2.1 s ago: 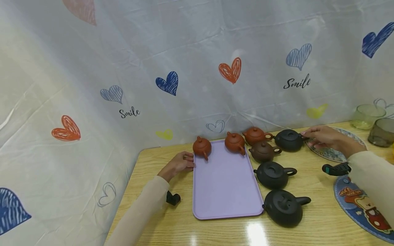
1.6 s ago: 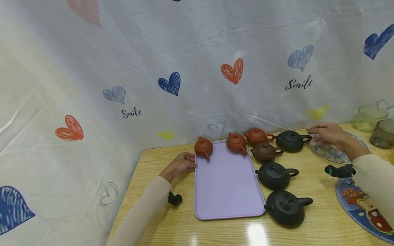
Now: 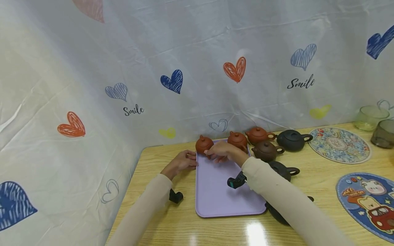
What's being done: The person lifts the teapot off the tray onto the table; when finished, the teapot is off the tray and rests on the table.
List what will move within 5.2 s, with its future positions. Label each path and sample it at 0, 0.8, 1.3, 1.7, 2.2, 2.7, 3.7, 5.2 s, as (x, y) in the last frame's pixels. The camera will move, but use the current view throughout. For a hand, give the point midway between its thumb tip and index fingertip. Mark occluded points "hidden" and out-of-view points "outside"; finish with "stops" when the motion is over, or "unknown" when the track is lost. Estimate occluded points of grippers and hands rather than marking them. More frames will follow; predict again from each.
red clay teapot: (204, 145) (204, 144) (205, 141) (210, 138) (234, 140) (265, 140) (298, 149) (304, 153)
right hand: (205, 154) (206, 150) (209, 144) (219, 140) (246, 141) (279, 142) (314, 151) (315, 151)

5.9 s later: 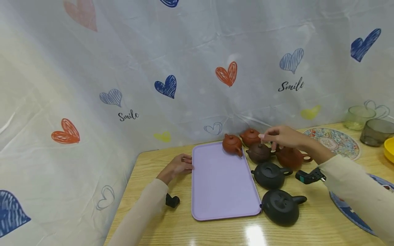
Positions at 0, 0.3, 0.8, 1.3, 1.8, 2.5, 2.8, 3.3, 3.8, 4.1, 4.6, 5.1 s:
round red clay teapot: (232, 144) (232, 144) (231, 144) (227, 146) (227, 145) (225, 145) (225, 145) (226, 146) (234, 144) (245, 145) (275, 155) (301, 173)
right hand: (260, 140) (240, 139) (232, 136) (229, 142) (235, 149) (233, 146) (231, 143) (234, 144) (242, 140) (254, 142) (290, 152) (316, 169)

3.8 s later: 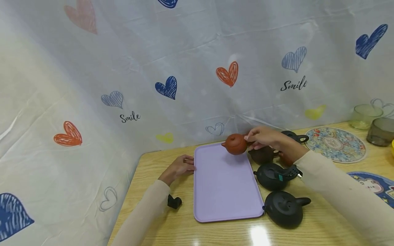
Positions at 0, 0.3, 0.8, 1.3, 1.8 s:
round red clay teapot: (236, 144) (246, 145) (278, 156) (305, 174) (311, 184)
right hand: (244, 141) (256, 142) (293, 153) (320, 170) (327, 181)

